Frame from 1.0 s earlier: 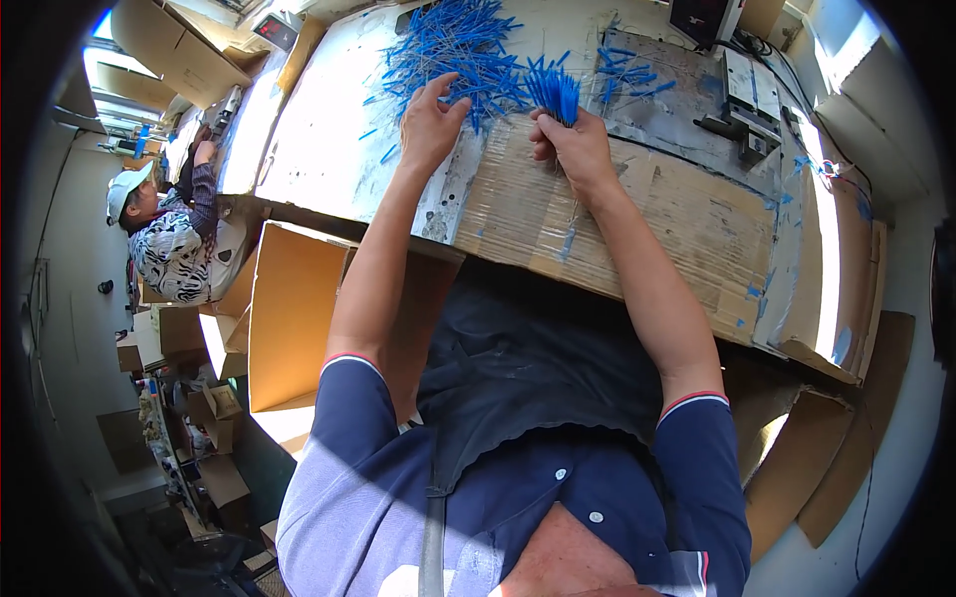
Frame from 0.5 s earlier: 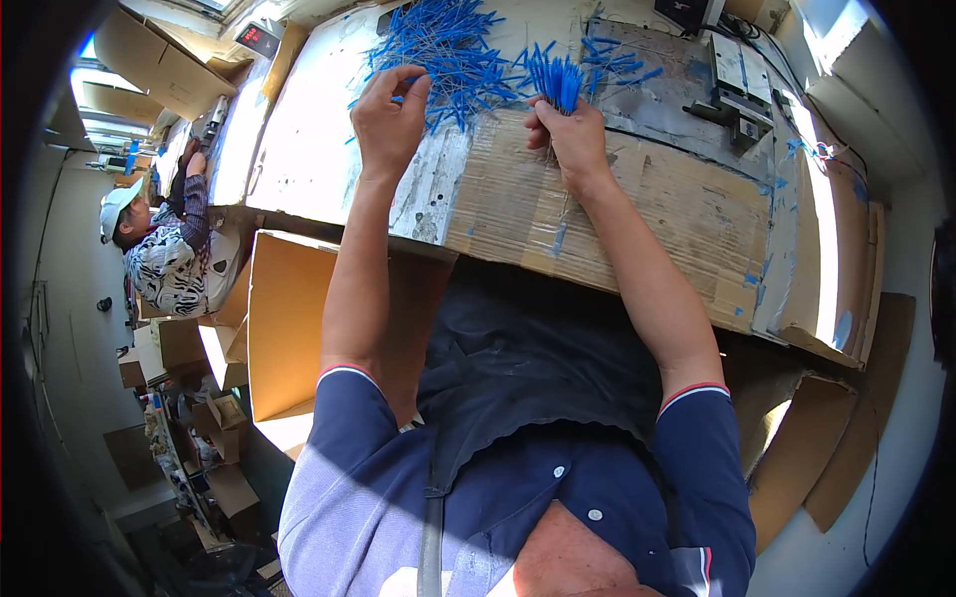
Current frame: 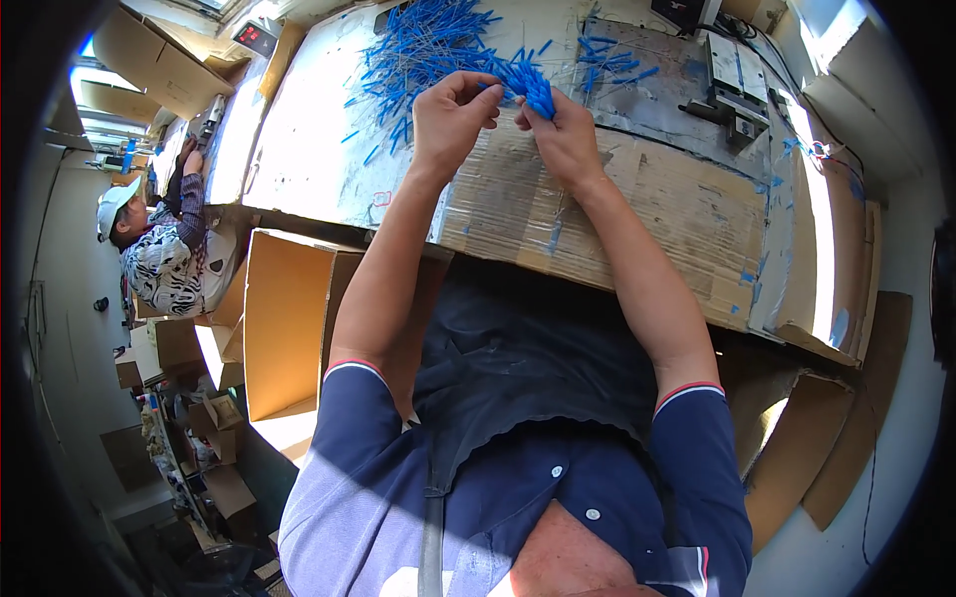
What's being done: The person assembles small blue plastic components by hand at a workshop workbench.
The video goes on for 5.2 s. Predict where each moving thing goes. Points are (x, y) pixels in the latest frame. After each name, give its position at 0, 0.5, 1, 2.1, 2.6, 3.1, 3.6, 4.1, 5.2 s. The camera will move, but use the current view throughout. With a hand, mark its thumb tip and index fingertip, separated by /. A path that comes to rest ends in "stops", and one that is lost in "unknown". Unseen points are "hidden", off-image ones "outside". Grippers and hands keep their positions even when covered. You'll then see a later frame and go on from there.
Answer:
bundle of blue plastic-tipped pins: (535, 93) (561, 85) (579, 81) (535, 89) (533, 100) (536, 106) (533, 107) (547, 85) (567, 75)
left hand: (500, 89)/(497, 80) (491, 94)/(482, 60) (492, 84)/(496, 67) (513, 78)/(509, 53) (470, 52)/(486, 37) (495, 87)/(516, 51) (499, 108)/(512, 61) (472, 147)/(462, 128) (440, 67)/(439, 74)
right hand: (527, 101)/(527, 100) (540, 97)/(533, 97) (557, 89)/(549, 88) (511, 108)/(504, 107) (511, 118)/(504, 118) (512, 124)/(507, 123) (509, 131)/(504, 122) (527, 106)/(518, 102) (544, 101)/(537, 96)

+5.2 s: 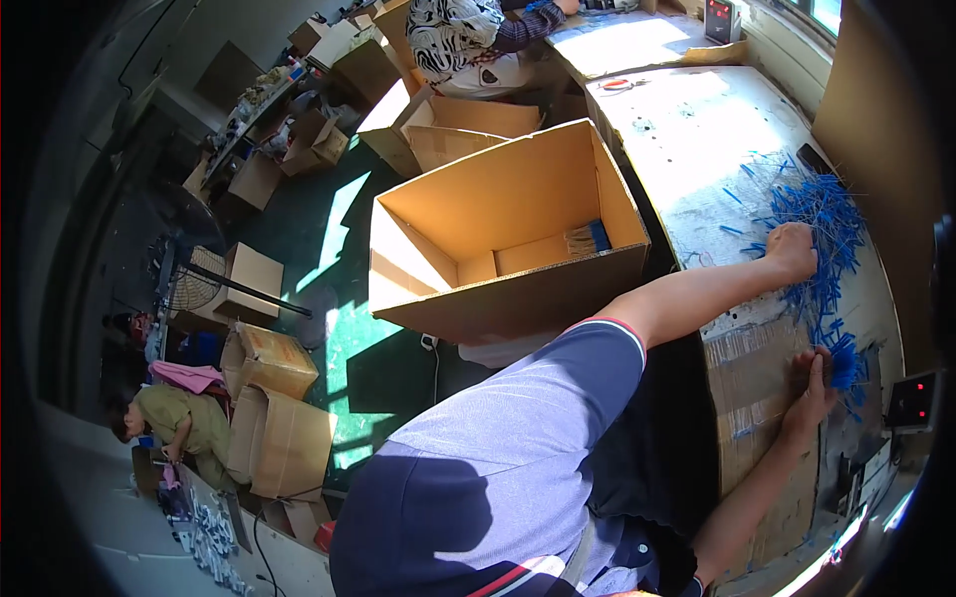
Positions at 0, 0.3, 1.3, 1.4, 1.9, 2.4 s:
bundle of blue plastic-tipped pins: (841, 366) (844, 374) (841, 379) (844, 382) (850, 394) (843, 378)
left hand: (812, 251)/(805, 250) (820, 288)/(818, 272) (788, 299)/(802, 310) (790, 299)/(805, 308) (804, 317)/(823, 325) (820, 323)/(831, 330)
right hand: (819, 358)/(819, 347) (822, 363)/(821, 351) (831, 365)/(828, 359) (832, 366)/(831, 361) (842, 378)/(840, 371) (834, 365)/(831, 361)

